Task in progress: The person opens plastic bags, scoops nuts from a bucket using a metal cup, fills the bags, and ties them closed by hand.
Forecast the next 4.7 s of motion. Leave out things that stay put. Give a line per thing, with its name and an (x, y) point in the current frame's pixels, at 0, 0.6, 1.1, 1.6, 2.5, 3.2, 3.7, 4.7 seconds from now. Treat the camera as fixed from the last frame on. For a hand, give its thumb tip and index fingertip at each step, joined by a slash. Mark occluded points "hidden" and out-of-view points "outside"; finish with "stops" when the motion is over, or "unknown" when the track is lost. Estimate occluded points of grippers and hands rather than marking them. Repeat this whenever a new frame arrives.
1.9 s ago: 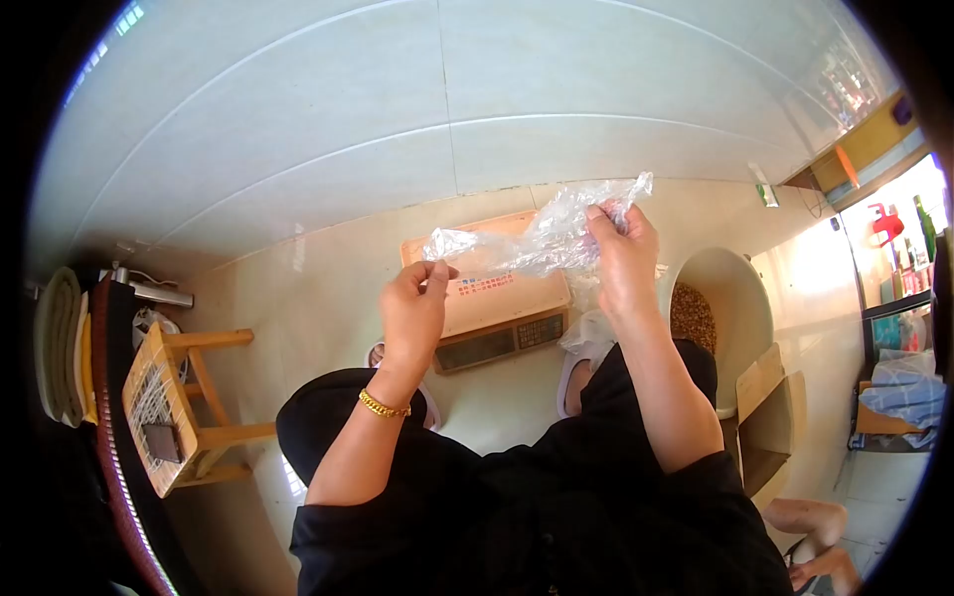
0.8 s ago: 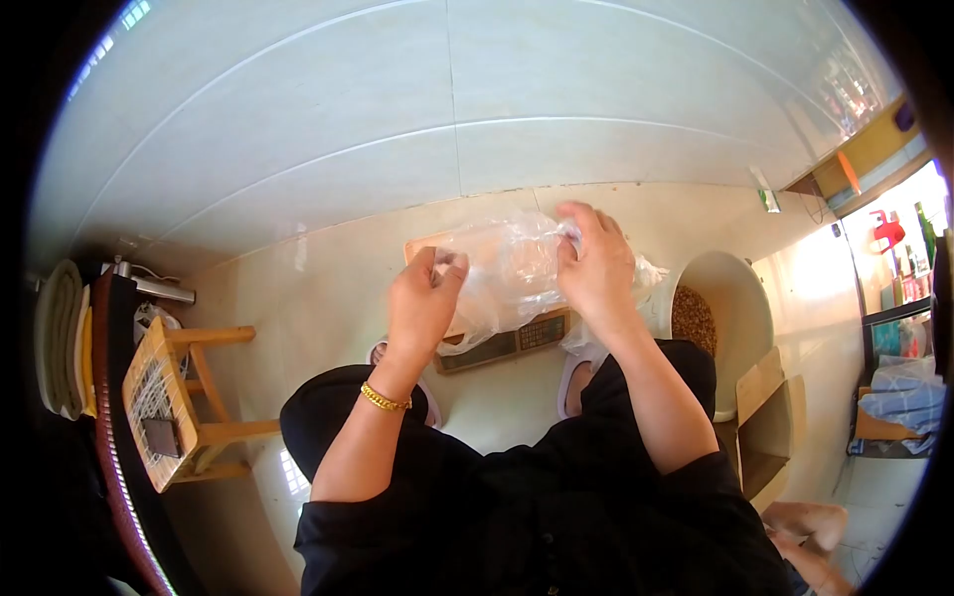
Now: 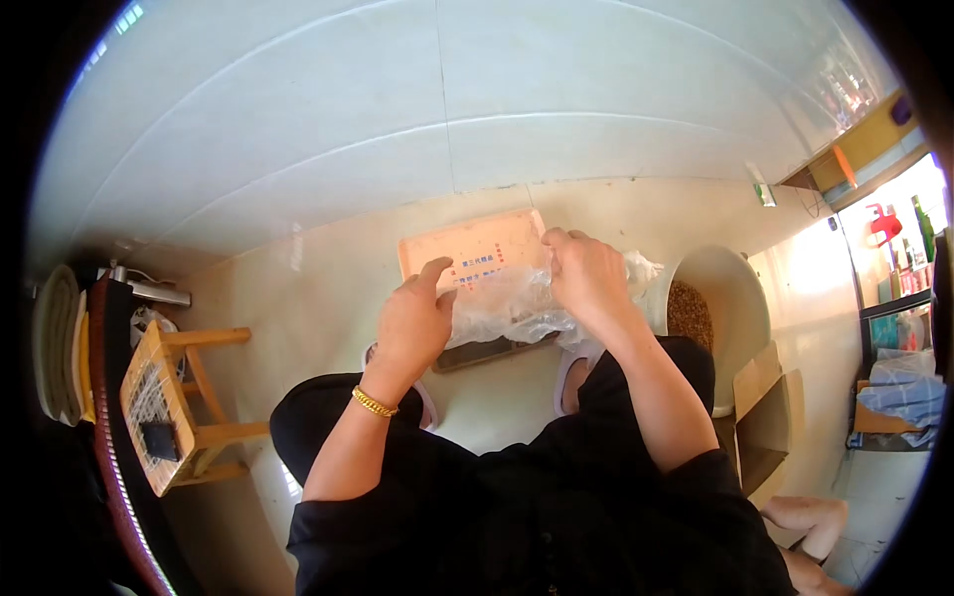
clear plastic bag: (504, 308) (512, 255) (505, 293) (509, 262) (518, 265) (522, 266) (530, 264) (538, 274)
left hand: (444, 295)/(449, 265) (423, 247)/(431, 224) (460, 266)/(460, 239) (473, 258)/(466, 240) (493, 258)/(485, 243) (495, 256)/(487, 242) (496, 260)/(491, 249) (514, 257)/(510, 245)
right hand: (561, 264)/(550, 248) (599, 217)/(594, 204) (698, 299)/(699, 302) (665, 340)/(674, 327) (655, 341)/(661, 338) (677, 341)/(682, 343) (668, 333)/(671, 336) (684, 340)/(683, 347)

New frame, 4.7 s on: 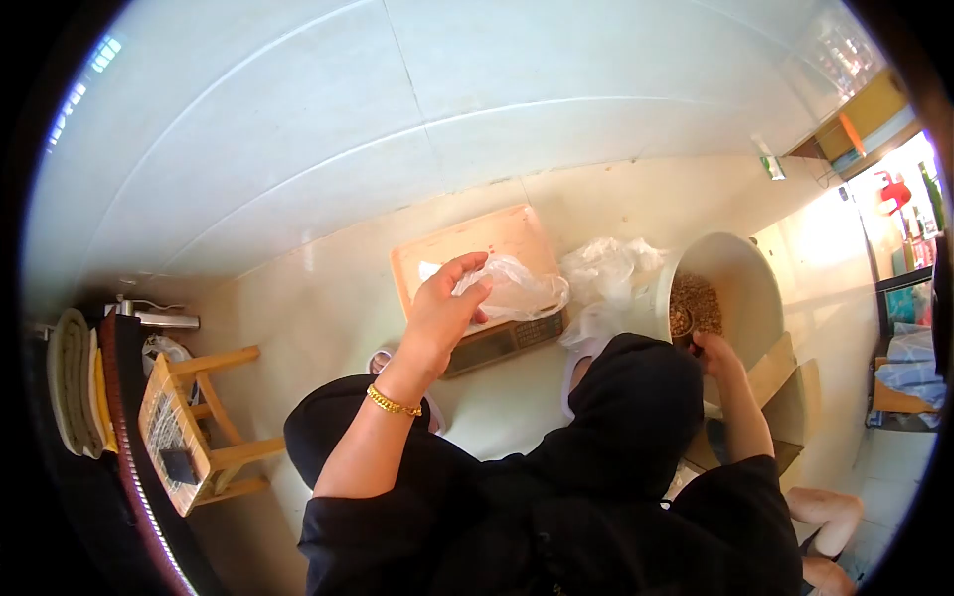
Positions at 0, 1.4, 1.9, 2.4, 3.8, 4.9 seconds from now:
clear plastic bag: (517, 291) (501, 324) (434, 338) (451, 313) (459, 320) (492, 292)
metal cup with handle: (683, 325) (725, 284) (481, 303) (507, 292) (494, 290) (699, 318)
left hand: (488, 276)/(487, 260) (464, 286)/(464, 263) (411, 272)/(429, 257) (437, 289)/(445, 284) (451, 304)/(461, 304) (466, 299)/(473, 302)
right hand: (693, 333)/(692, 341) (763, 314)/(752, 333) (536, 307)/(537, 327) (500, 281)/(514, 290) (500, 295)/(513, 289) (713, 320)/(724, 320)

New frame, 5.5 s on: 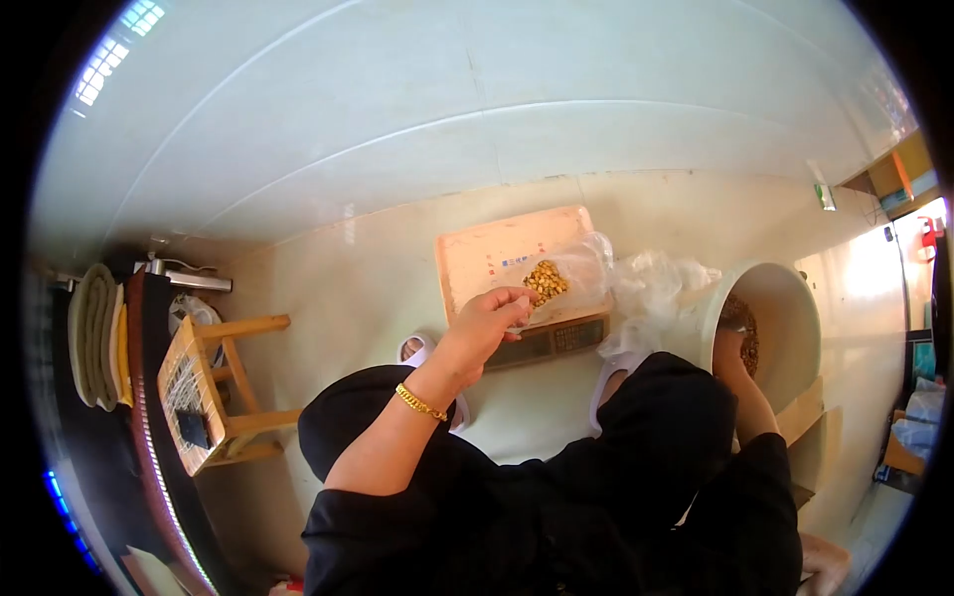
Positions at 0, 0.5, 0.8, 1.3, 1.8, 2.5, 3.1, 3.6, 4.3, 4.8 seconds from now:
clear plastic bag: (558, 279) (561, 282) (552, 292) (541, 310) (532, 316) (501, 334) (485, 329) (498, 321) (497, 324) (504, 319)
metal cup with handle: (733, 319) (733, 345) (733, 362) (742, 371) (792, 350) (543, 297) (539, 262) (551, 263) (546, 269) (563, 263)
left hand: (525, 302)/(536, 302) (526, 302)/(538, 300) (517, 305)/(530, 301) (513, 301)/(519, 304) (507, 303)/(519, 303) (507, 293)/(517, 296) (482, 280)/(491, 286) (487, 293)/(497, 292) stops
right hand: (712, 338)/(717, 341) (695, 367)/(701, 363) (720, 381)/(725, 377) (755, 376)/(750, 389) (812, 374)/(796, 385) (562, 283)/(578, 300) (525, 285)/(539, 280) (540, 288)/(549, 283) (538, 290)/(544, 289) (556, 284)/(559, 285)

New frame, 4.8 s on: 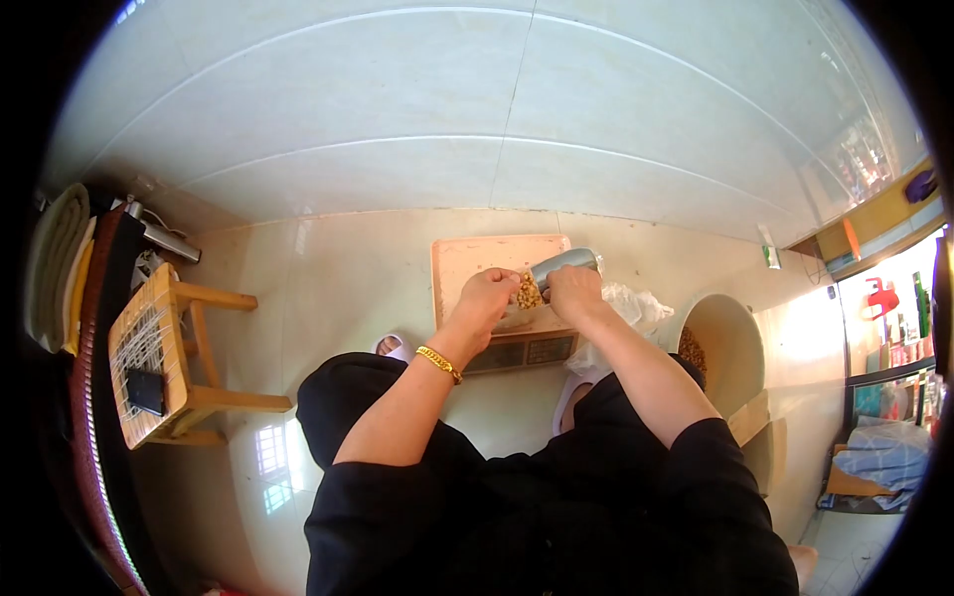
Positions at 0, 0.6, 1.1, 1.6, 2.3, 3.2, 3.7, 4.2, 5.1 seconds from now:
clear plastic bag: (526, 301) (522, 309) (521, 290) (521, 290) (521, 290) (521, 290) (521, 312) (515, 316) (502, 281)
metal cup with handle: (563, 271) (553, 272) (567, 273) (568, 275) (561, 268) (573, 265) (523, 279) (526, 290) (544, 271)
left hand: (515, 282)/(522, 283) (516, 281)/(523, 281) (554, 294)/(555, 286) (757, 590)/(812, 581) outside/(784, 525) (564, 280)/(557, 258) (513, 312)/(512, 292) (521, 304)/(522, 305) (516, 300)/(512, 291)
right hand: (556, 287)/(557, 290) (545, 293)/(546, 295) (540, 299)/(552, 300) (560, 287)/(572, 287) (551, 279)/(562, 280) (553, 285)/(566, 286) (528, 286)/(533, 288) (529, 295)/(539, 296) (530, 295)/(532, 297)

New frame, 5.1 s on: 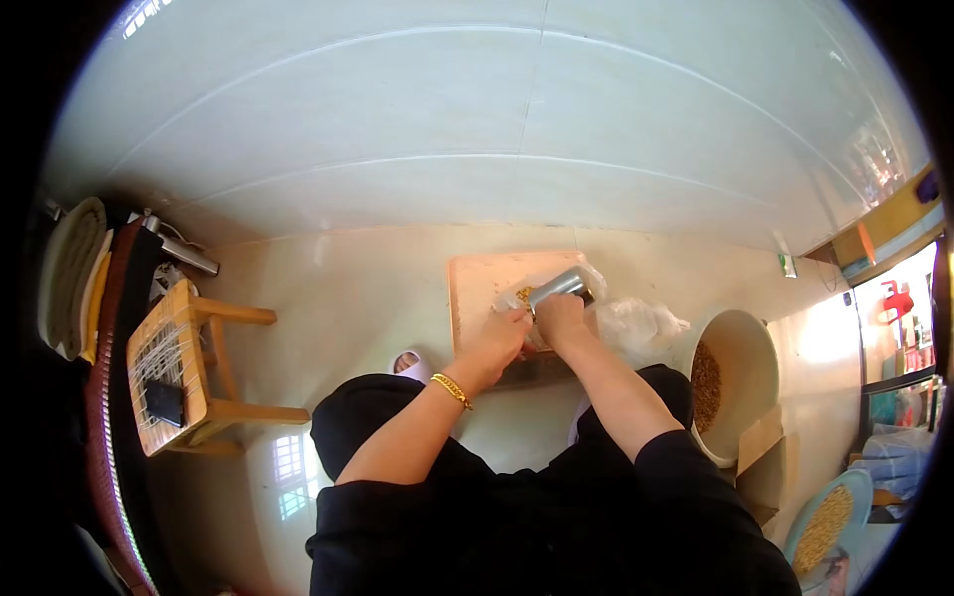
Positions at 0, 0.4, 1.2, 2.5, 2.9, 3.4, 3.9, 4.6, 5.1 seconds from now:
clear plastic bag: (517, 302) (521, 315) (525, 320) (541, 321) (538, 323) (536, 324) (546, 322) stops
metal cup with handle: (559, 291) (551, 307) (561, 308) (590, 304) (595, 290) (594, 290) (631, 295) (710, 389) (729, 390)
left hand: (530, 322)/(528, 312) (521, 323)/(516, 311) (526, 320)/(518, 307) (530, 322)/(530, 312) (521, 319)/(520, 312) (523, 321)/(523, 312) (533, 319)/(535, 312) (553, 344)/(551, 332) unknown
right hand: (545, 314)/(547, 316) (557, 301)/(567, 303) (565, 308)/(579, 305) (598, 295)/(609, 299) (590, 295)/(603, 294) (591, 289)/(605, 290) (653, 283)/(658, 289) (730, 379)/(734, 383) unknown

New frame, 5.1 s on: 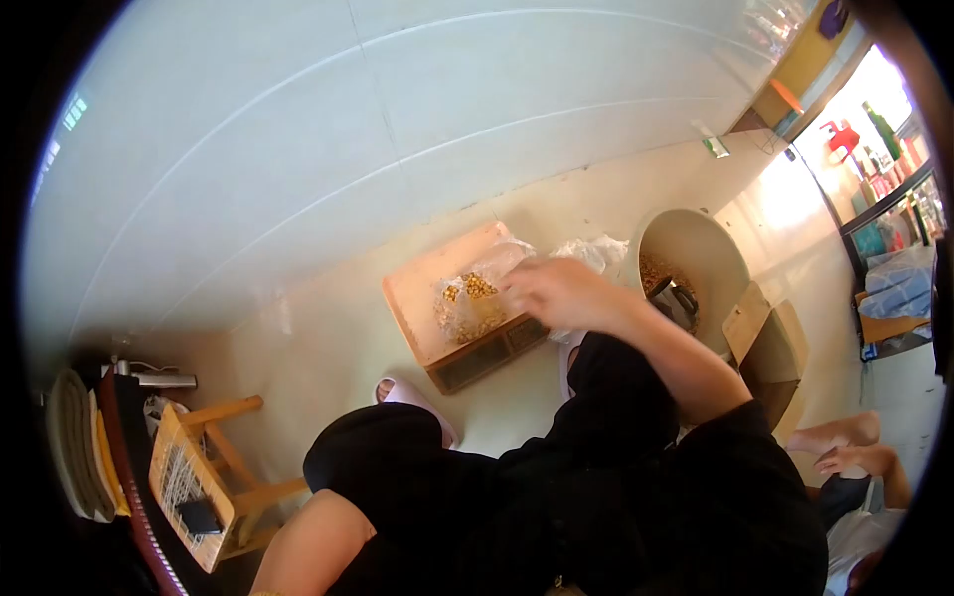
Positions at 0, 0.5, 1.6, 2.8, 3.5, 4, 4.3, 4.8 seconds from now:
cream plastic bucket of nuts: (689, 276) (689, 276) (687, 272) (722, 280) stops

